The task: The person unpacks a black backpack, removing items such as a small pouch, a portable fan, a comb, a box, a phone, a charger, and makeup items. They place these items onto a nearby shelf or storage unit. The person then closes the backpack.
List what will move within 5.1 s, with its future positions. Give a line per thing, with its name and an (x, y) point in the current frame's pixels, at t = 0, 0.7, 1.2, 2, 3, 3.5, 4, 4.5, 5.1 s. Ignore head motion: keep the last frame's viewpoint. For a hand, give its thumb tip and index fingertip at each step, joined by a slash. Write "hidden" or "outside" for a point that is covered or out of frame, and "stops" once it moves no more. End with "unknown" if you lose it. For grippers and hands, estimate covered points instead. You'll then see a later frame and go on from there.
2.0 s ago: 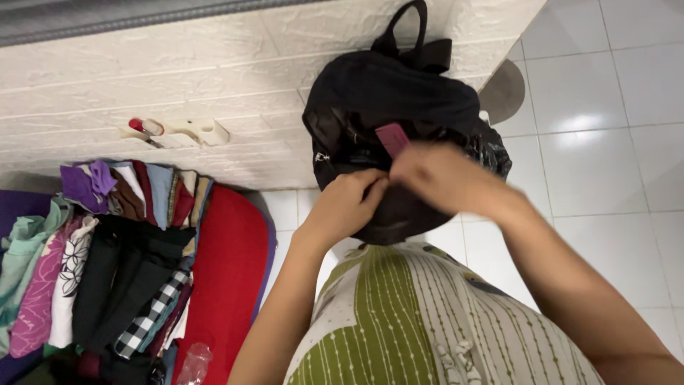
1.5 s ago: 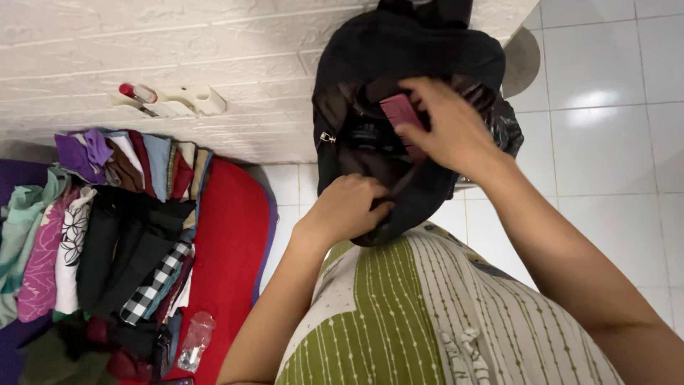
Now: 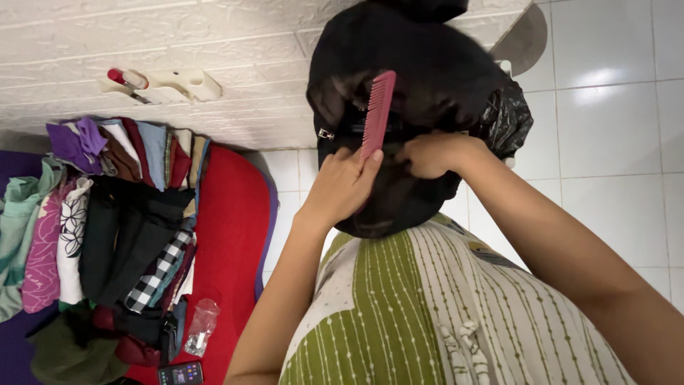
pink comb: (375, 126) (352, 145) (316, 132) (567, 119) outside outside outside outside outside
black handheld fan: hidden (386, 127) (406, 116) outside outside outside outside outside outside
left hand: (377, 155)/(374, 152) (360, 157)/(353, 168) (334, 144)/(357, 141) (568, 138)/(576, 133) outside outside outside outside outside
right hand: (416, 170)/(398, 162) (409, 158)/(412, 134) (418, 147)/(412, 125) outside/(650, 110) outside outside outside outside outside

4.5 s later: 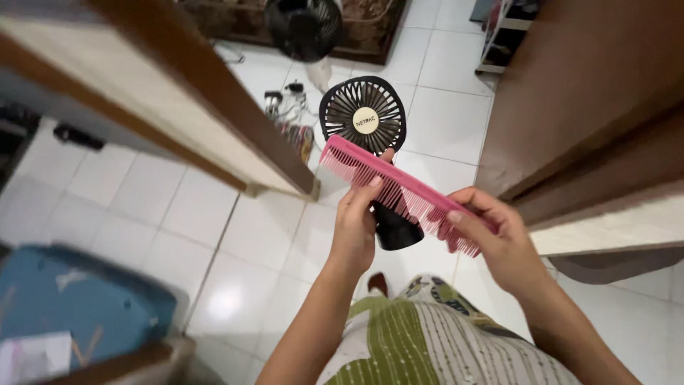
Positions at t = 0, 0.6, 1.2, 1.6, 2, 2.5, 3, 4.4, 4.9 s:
pink comb: (406, 195) outside outside outside outside outside hidden hidden hidden
black handheld fan: (374, 155) outside outside outside outside outside outside outside outside
left hand: (375, 186)/(388, 164) outside outside outside outside outside outside outside outside
right hand: (450, 213)/(439, 214) outside outside outside outside outside outside outside outside

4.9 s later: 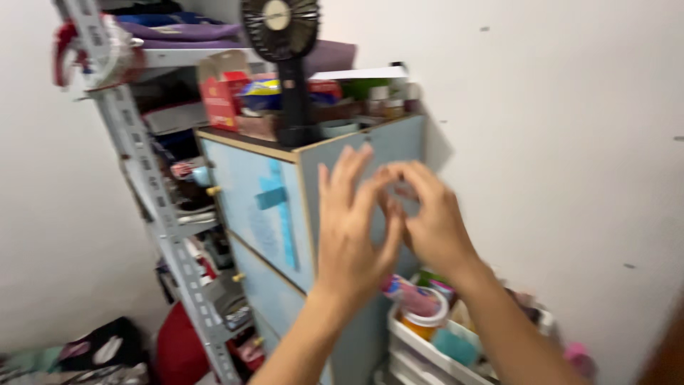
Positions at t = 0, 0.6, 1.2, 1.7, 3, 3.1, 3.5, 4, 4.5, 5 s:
left hand: (392, 208)/(386, 178) outside unknown
right hand: (386, 197)/(383, 175) outside unknown

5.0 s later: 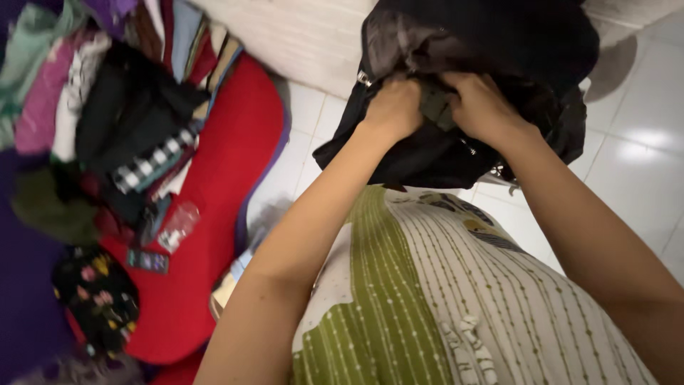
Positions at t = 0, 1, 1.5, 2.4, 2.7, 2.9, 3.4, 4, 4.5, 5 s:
black backpack: (465, 86) (452, 79) (452, 79) (436, 97) (442, 96) (450, 83) (450, 83) (438, 95) (416, 75) (416, 71)
stack of pale yellow packets: (436, 104) (446, 88) (444, 64) (395, 60) (382, 59) (376, 50) (442, 80) (664, 136) (546, 60) (549, 73)
left hand: (412, 108)/(416, 94) (417, 96)/(425, 65) (403, 42)/(419, 82) (390, 50)/(392, 33) (380, 51)/(377, 26) (380, 48)/(365, 15) (424, 37)/(441, 18) (421, 16)/outside outside outside
right hand: (451, 97)/(441, 75) (448, 109)/(479, 81) (435, 64)/(472, 36) (432, 113)/(445, 94) (451, 128)/(451, 130) (451, 112)/(458, 96) (437, 85)/(480, 58) (658, 117)/outside (517, 87)/(595, 51) (568, 72)/(563, 48)

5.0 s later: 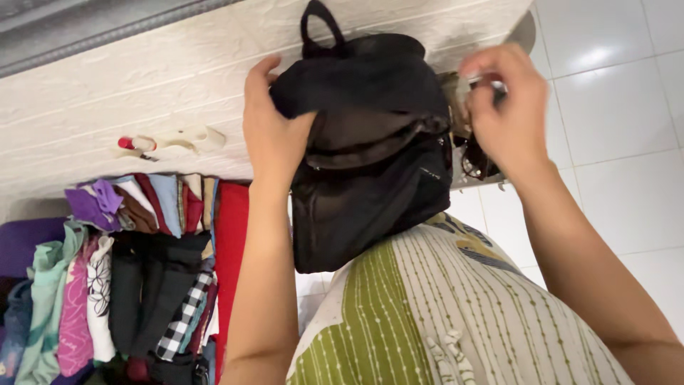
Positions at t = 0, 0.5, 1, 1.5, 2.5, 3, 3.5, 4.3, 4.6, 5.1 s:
black backpack: (363, 155) (370, 140) (364, 145) (363, 147) (369, 152) stops
coiled white charging cable: hidden hidden hidden hidden (350, 152) (288, 147) (294, 170) (108, 168) (82, 156) (115, 159)
left hand: (314, 100)/(272, 55) (335, 127)/(313, 99) (350, 184)/(364, 178) (354, 203)/(368, 195) (351, 174)/(355, 160) (295, 157)/(302, 144) (313, 175)/(304, 170) (133, 184)/(92, 168) (106, 175)/(82, 163) (126, 165)/(119, 154)
right hand: (479, 95)/(463, 82) (387, 106)/(387, 103) (365, 126)/(362, 126) (367, 177)/(352, 162) (354, 131)/(341, 125) (336, 115)/(320, 115) (298, 176)/(289, 155) (104, 173)/(108, 163) (83, 156)/(78, 147) (133, 149)/(122, 143)

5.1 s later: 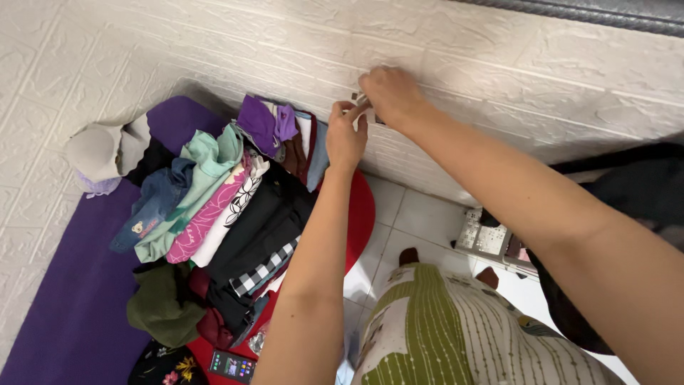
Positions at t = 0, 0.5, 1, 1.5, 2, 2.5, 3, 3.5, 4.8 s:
black backpack: (620, 241) (620, 241) (620, 241) (627, 242) (639, 239) (659, 242) (659, 242) (659, 242) (622, 248)
coiled white charging cable: (357, 105) (366, 102) (375, 99) stops
black smartphone with silver edge: (680, 268) (680, 268) (680, 268) (657, 273) outside (673, 221) (464, 102) (427, 111) (483, 132)
left hand: (363, 115)/(366, 102) (361, 108)/(363, 92) (545, 214)/(577, 208) (633, 277)/(642, 243) outside/(678, 239) (613, 233)/(627, 229) (455, 145)/(428, 127) (459, 136)/(431, 118) (592, 236)/(662, 212)
right hand: (379, 105)/(374, 93) (381, 119)/(364, 97) outside outside outside outside (476, 98)/(477, 79) (442, 114)/(440, 98) outside/(654, 327)

